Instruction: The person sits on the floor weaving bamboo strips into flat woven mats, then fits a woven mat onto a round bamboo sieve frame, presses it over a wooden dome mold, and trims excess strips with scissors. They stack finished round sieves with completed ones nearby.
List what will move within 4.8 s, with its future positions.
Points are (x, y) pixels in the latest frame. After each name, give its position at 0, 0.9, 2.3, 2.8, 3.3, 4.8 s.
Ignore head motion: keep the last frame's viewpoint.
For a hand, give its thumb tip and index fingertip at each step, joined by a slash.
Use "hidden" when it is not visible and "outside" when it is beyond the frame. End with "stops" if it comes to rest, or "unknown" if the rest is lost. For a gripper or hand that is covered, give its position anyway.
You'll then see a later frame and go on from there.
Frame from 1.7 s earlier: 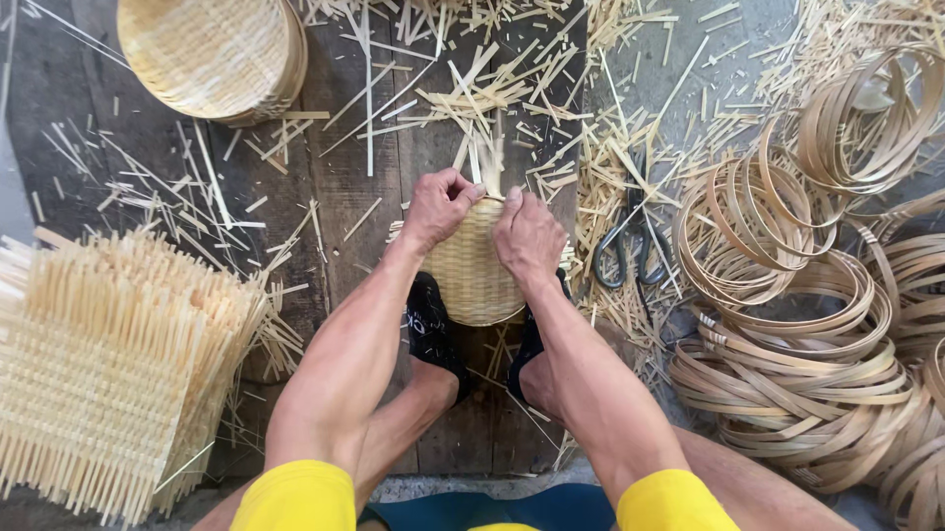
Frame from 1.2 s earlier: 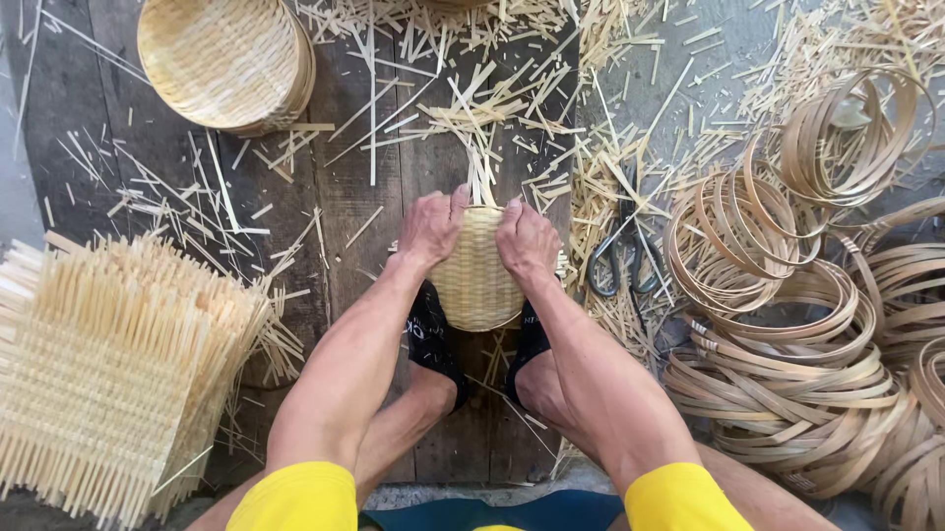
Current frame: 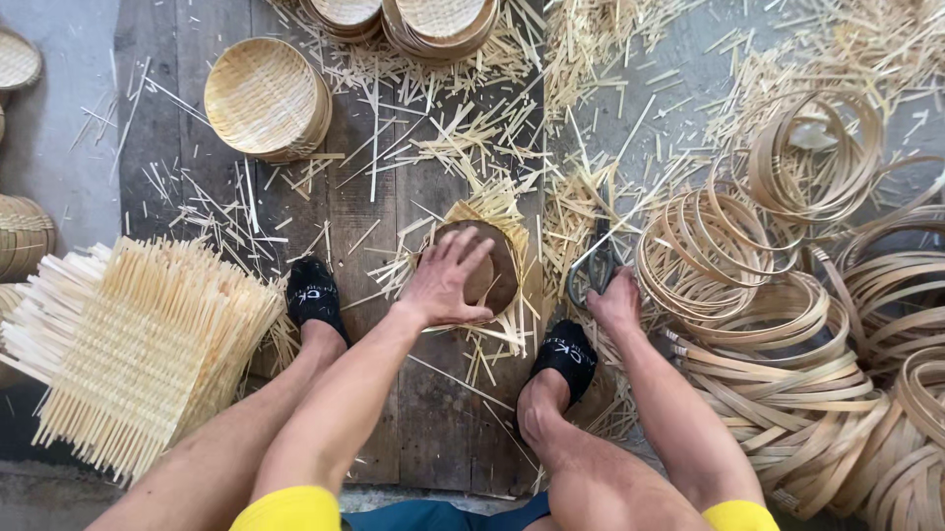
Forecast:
large metal scissors: (601, 251) (567, 316) (570, 270) (569, 270) (558, 263) (556, 266)
left hand: (482, 309)/(486, 239) (481, 233)/(468, 219) (493, 317)/(498, 249) (511, 312)/(481, 242) (510, 309)/(483, 244) (509, 314)/(480, 251)
right hand: (582, 288)/(610, 271) (560, 337)/(596, 314) (593, 275)/(604, 269) (577, 282)/(607, 265) (576, 269)/(600, 268) (574, 278)/(592, 263)

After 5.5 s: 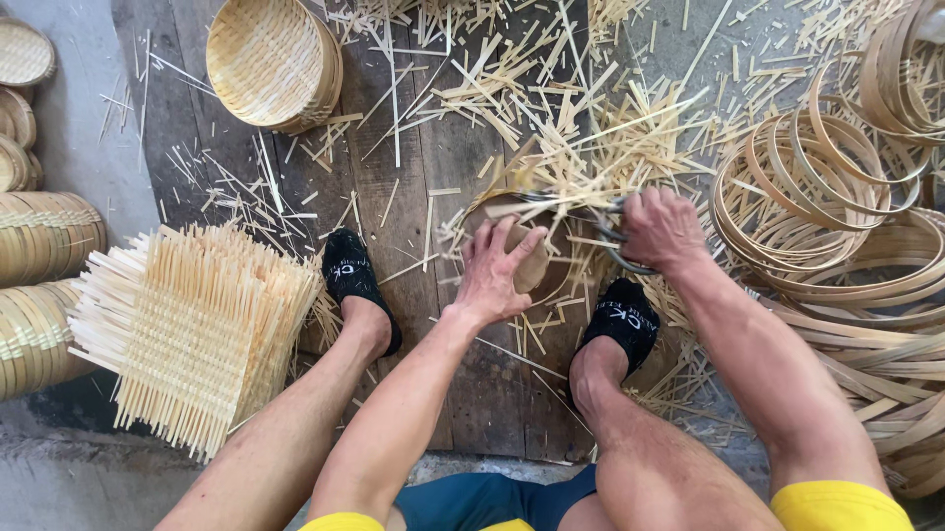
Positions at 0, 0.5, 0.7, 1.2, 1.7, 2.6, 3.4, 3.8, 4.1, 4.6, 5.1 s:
round woven bamboo sieve: (515, 248) (513, 248) (516, 253) (518, 254) (532, 259) (539, 264) (541, 246) (538, 223) (564, 231) (471, 210) (483, 210)
round wooden dome mold: (515, 252) (514, 253) (517, 257) (518, 258) (528, 266) (537, 267) (539, 246) (552, 246) (566, 265) (619, 258) (602, 272)
large metal scissors: (596, 214) (601, 214) (597, 214) (628, 198) (660, 176) stops
left hand: (528, 299)/(543, 224) (526, 300)/(541, 229) (519, 307)/(548, 238) (516, 303)/(552, 243) (545, 210)/(530, 192) (498, 249)/(490, 238) (518, 278)/(520, 273) (502, 271)/(498, 239) (559, 247)/(553, 217) (414, 231)/(432, 217) (446, 263)/(481, 239)
right hand: (631, 220)/(647, 211) (632, 217)/(650, 210) (617, 228)/(642, 199) (637, 223)/(662, 217) (580, 235)/(589, 217) (589, 268)/(595, 270) (583, 267)/(588, 273) (591, 253)/(584, 238) (554, 263)/(581, 242) (660, 269)/(632, 249) (633, 287)/(612, 262)

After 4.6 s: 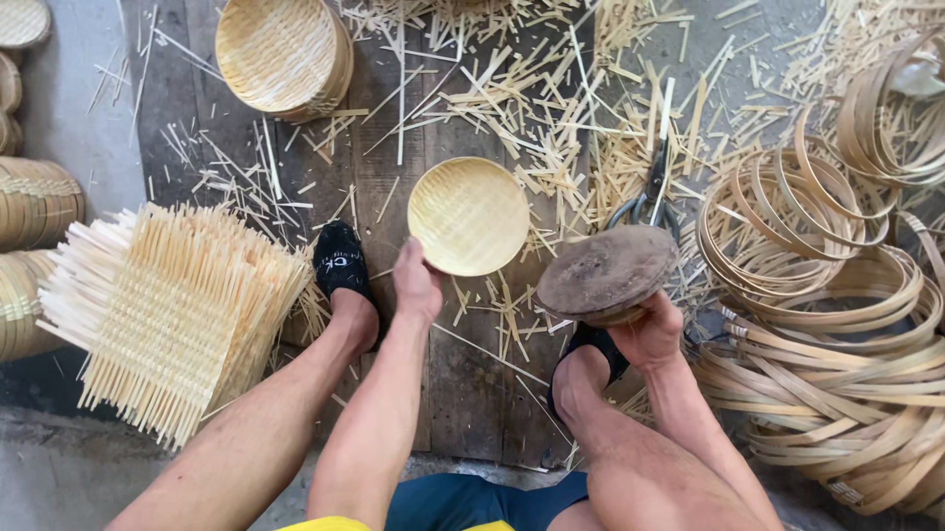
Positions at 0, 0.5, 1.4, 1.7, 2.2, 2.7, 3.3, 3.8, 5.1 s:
round woven bamboo sieve: (468, 217) (474, 217) (237, 11) (244, 14) (227, 27) stops
round wooden dome mold: (607, 274) (589, 287) (593, 298) (593, 295) (531, 215) (554, 229) stops
left hand: (409, 232)/(427, 221) (439, 266)/(475, 246) (304, 85)/(321, 82) (313, 83)/(325, 88) (260, 255)/(192, 210) (299, 177)/(307, 181) (331, 135)/(252, 112) (328, 154)/(304, 162) (512, 129)/(489, 123)
right hand: (645, 288)/(620, 267) (618, 304)/(599, 278) (626, 305)/(608, 284) (622, 301)/(610, 279) (557, 236)/(548, 225) (599, 255)/(575, 268) (592, 267)/(566, 284) (589, 261)/(565, 281) (591, 262)/(572, 280)

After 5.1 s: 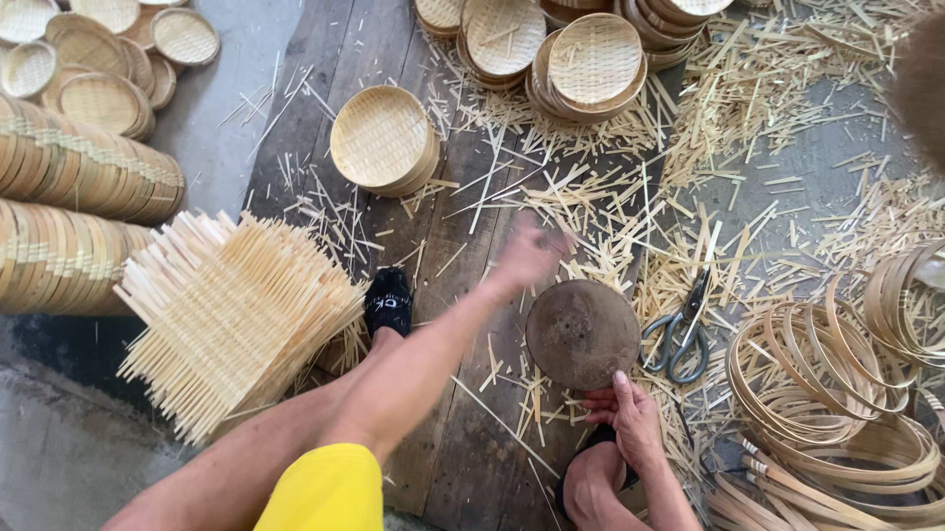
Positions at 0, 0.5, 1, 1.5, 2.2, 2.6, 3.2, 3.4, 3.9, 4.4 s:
round wooden dome mold: (583, 335) (584, 349) (589, 351) (588, 351) (562, 306) (562, 301) hidden hidden hidden hidden
square woven bamboo mat: (233, 327) (233, 327) (233, 327) (233, 327) (234, 307) (229, 326) (564, 321) (563, 310) (567, 319) (577, 330)
left hand: (578, 240)/(556, 229) (332, 151)/(360, 187) (393, 157)/(397, 169) (357, 152)/(361, 152) (316, 355)/(257, 283) (253, 325)/(242, 323) (546, 394)/(566, 374) (554, 393)/(572, 370) (530, 364)/(574, 332) (528, 383)/(569, 341)
right hand: (621, 373)/(598, 385) (625, 391)/(603, 399) (630, 395)/(608, 404) (629, 396)/(608, 405) (570, 363)/(558, 372) (593, 365)/(580, 369) (654, 340)/(627, 339) (619, 349)/(620, 336) (621, 351)/(622, 336) (631, 359)/(633, 346)

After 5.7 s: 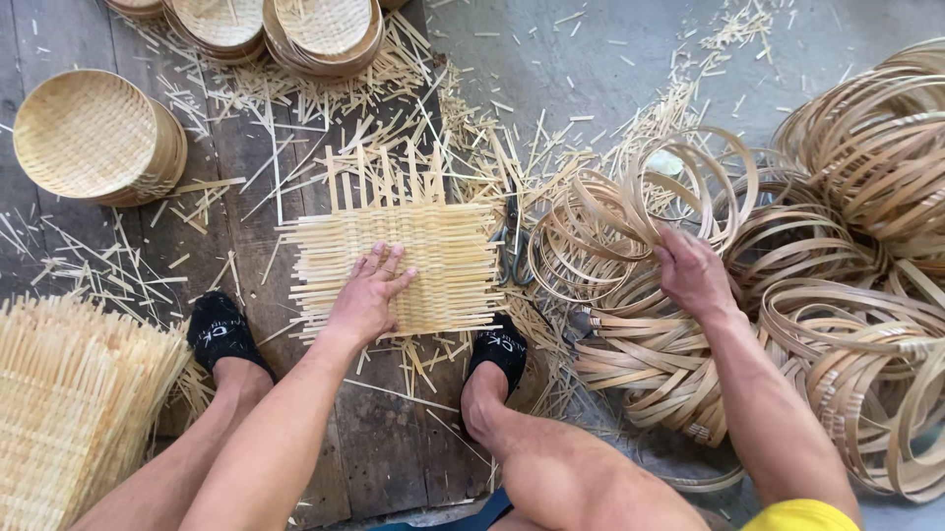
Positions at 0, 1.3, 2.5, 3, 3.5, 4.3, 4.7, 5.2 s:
thin bamboo hoop: (691, 192) (471, 370) (402, 294) (404, 291) (398, 246) (397, 260) (405, 258) (409, 244)
left hand: (393, 327)/(416, 270) (385, 227)/(406, 282) (339, 215)/(324, 249) (347, 222)/(329, 253) (336, 234)/(334, 229) (343, 256)/(338, 251) (351, 253)/(343, 248) (351, 241)/(344, 237)
right hand: (655, 249)/(657, 225) (419, 296)/(432, 283) (466, 209)/(481, 240) (452, 213)/(483, 244) (459, 236)/(464, 227) (451, 245)/(457, 237) (452, 242)/(457, 235) (457, 231)/(465, 225)

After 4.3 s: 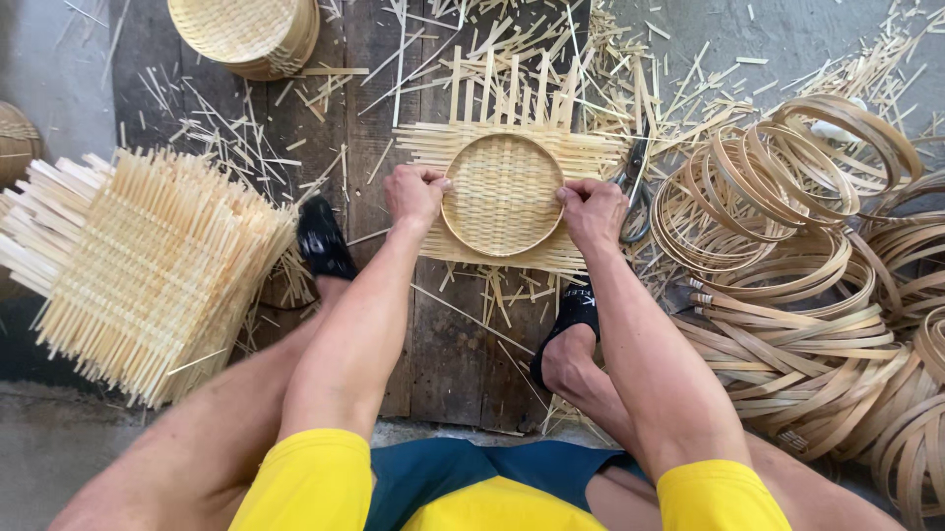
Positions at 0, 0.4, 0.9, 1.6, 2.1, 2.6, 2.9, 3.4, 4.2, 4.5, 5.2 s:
square woven bamboo mat: (503, 193) (503, 193) (503, 193) (517, 182) (505, 203) (504, 205) (502, 211) (502, 203) (502, 203) (523, 194) (497, 226)
thin bamboo hoop: (502, 195) (509, 193) (517, 179) (518, 198) (506, 210) (504, 211) (502, 217) (502, 209) (504, 208) (524, 194) (487, 237)
left hand: (449, 179)/(444, 173) (456, 177)/(449, 171) (459, 165)/(452, 159) (521, 141)/(521, 138) (511, 154)/(507, 155) (505, 143)/(509, 152) (508, 151)/(506, 161) (462, 156)/(454, 164) (469, 162)/(461, 161) (531, 181)/(516, 132) (468, 264)/(472, 241)
right hand: (562, 190)/(570, 182) (564, 186)/(571, 180) (571, 176)/(580, 171) (471, 261)/(477, 199) (526, 159)/(524, 154) (551, 153)/(558, 163) (542, 152)/(539, 184) (488, 146)/(499, 156) (508, 117)/(520, 124) (772, 167)/(797, 178) (677, 196)/(690, 180)

